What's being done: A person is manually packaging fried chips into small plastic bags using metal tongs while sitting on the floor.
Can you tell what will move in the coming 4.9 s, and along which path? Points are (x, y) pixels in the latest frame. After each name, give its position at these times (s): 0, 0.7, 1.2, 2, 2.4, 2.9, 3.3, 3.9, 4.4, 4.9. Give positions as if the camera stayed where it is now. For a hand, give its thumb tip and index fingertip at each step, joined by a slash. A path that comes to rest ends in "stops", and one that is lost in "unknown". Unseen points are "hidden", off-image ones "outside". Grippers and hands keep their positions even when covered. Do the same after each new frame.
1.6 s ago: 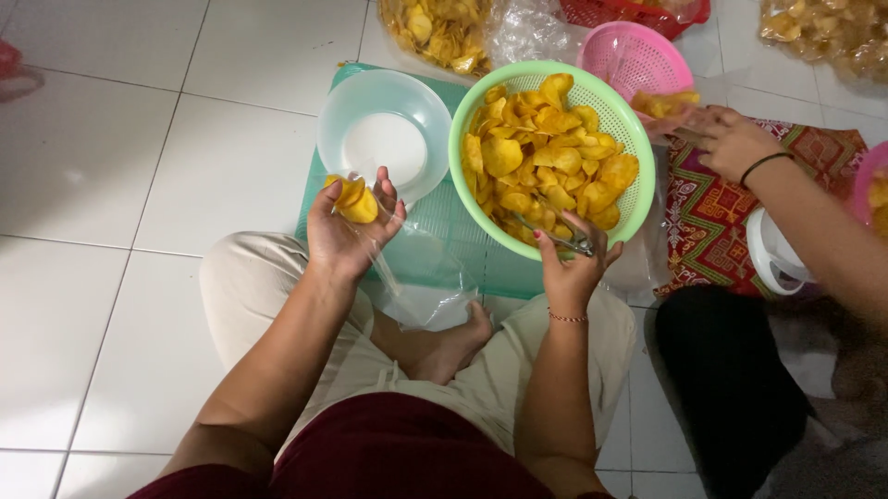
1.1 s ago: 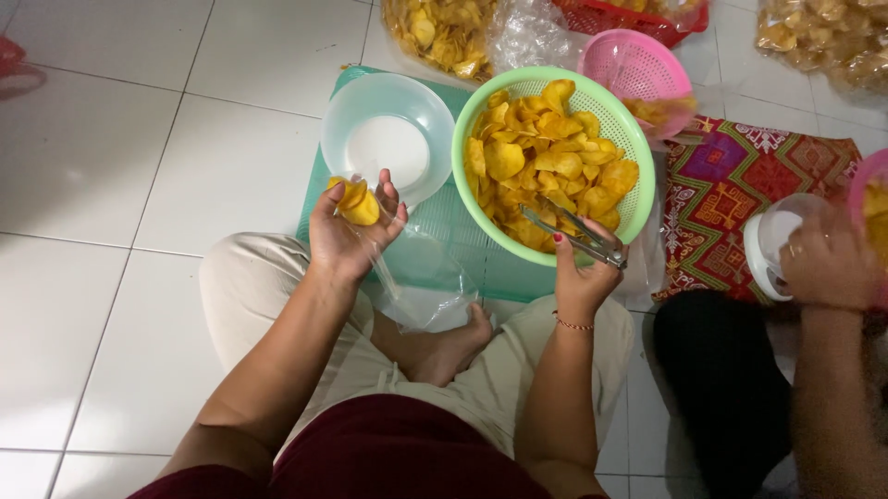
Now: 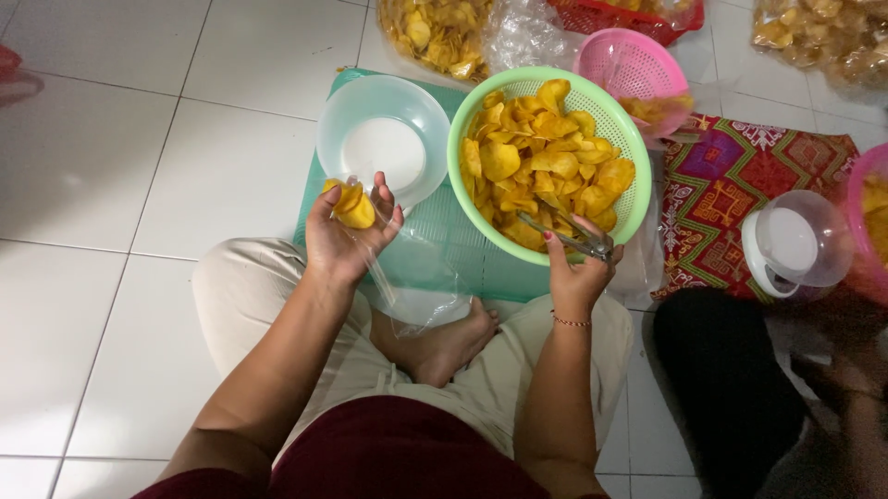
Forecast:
right hand: (547, 232)/(573, 218) (541, 232)/(587, 213) (541, 232)/(588, 213) (545, 227)/(566, 218) (556, 228)/(576, 221) (540, 231)/(576, 216) (544, 225)/(567, 219) (537, 231)/(566, 216) (563, 231)/(582, 224) (558, 229)/(598, 216)

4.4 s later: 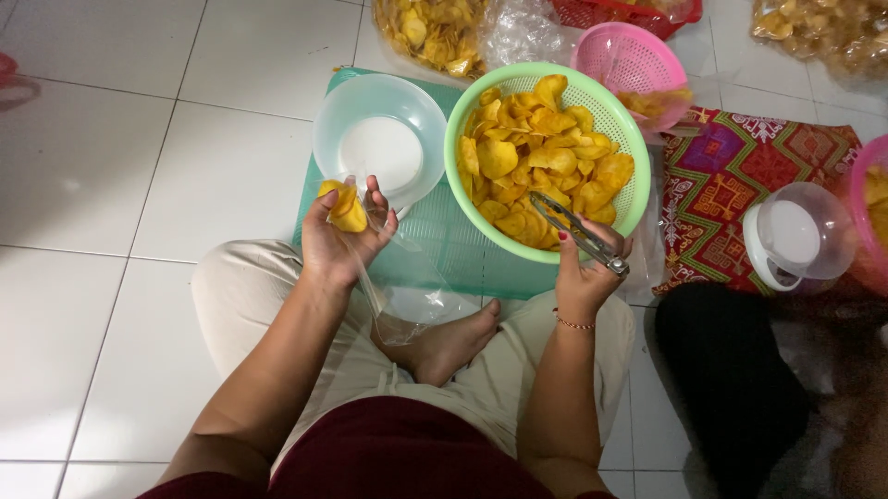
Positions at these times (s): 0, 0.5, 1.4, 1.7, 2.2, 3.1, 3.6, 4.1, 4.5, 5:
metal tongs: (579, 233) (580, 226) (570, 228) (598, 229) (591, 231) (595, 235) (598, 233) (591, 230) (583, 228) (592, 230)
right hand: (561, 229)/(580, 222) (556, 227)/(596, 213) (546, 224)/(582, 212) (574, 223)/(613, 216) (569, 222)/(590, 218) (571, 223)/(592, 217) (580, 226)/(608, 220) (574, 225)/(591, 221) (562, 224)/(583, 215) (570, 226)/(599, 217)

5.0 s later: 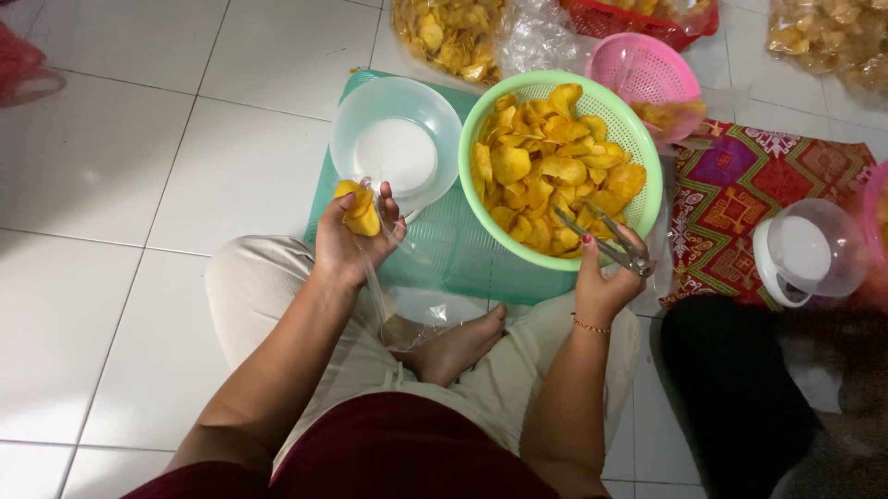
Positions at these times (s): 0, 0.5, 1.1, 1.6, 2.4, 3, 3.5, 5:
metal tongs: (605, 238) (604, 238) (598, 237) (607, 238) (579, 236) (576, 236) (576, 236) (582, 211)
small clear plastic bag with chips: (380, 249) (380, 251) (381, 249) (381, 253) (354, 242) (329, 233) (361, 236) (339, 236)
left hand: (350, 193)/(367, 183) (349, 193)/(369, 184) (350, 195)/(364, 180) (352, 195)/(365, 180) (314, 185)/(328, 163) (297, 195)/(311, 185) (328, 200)/(346, 194) (297, 174)/(336, 162)
right hand: (583, 234)/(613, 226) (583, 233)/(616, 227) (576, 233)/(599, 228) (583, 238)/(627, 226) (552, 238)/(598, 219) (552, 241)/(598, 221) (551, 241)/(600, 219) (549, 212)/(594, 197)

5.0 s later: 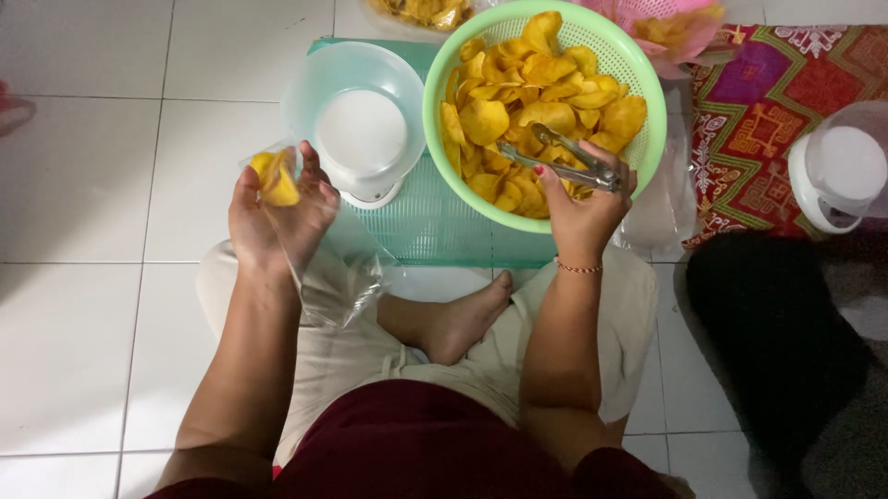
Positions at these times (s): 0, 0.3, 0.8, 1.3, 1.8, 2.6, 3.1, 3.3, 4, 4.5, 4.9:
metal tongs: (566, 161) (575, 169) (598, 166) (580, 164) (661, 213) (476, 314) (445, 287) (457, 304) (422, 273) (483, 326) (489, 288)
small clear plastic bag with chips: (305, 225) (309, 224) (303, 226) (304, 226) (325, 226) (381, 229) (370, 219) (363, 219) (353, 214) (340, 201) (362, 201)
yellow fried chip: hidden hidden hidden hidden (514, 148) (383, 213) (365, 200) (367, 232) (331, 204) (336, 193) (367, 202)
left hand: (249, 166)/(284, 146) (247, 166)/(282, 153) (237, 167)/(273, 154) (241, 172)/(274, 162) (273, 170)/(303, 152) (323, 164)/(357, 149) (319, 165)/(344, 150) (323, 167)/(347, 153) (321, 161)/(359, 147) (306, 157)/(333, 142) (336, 159)/(355, 144)
right hand: (530, 167)/(578, 143) (548, 161)/(578, 156) (575, 164)/(606, 152) (552, 167)/(585, 153) (659, 225)/(703, 201) (461, 327)/(497, 326) (438, 310)/(449, 301) (446, 324)/(459, 304) (418, 295)/(430, 282) (467, 360)/(512, 321) (471, 293)/(511, 291)

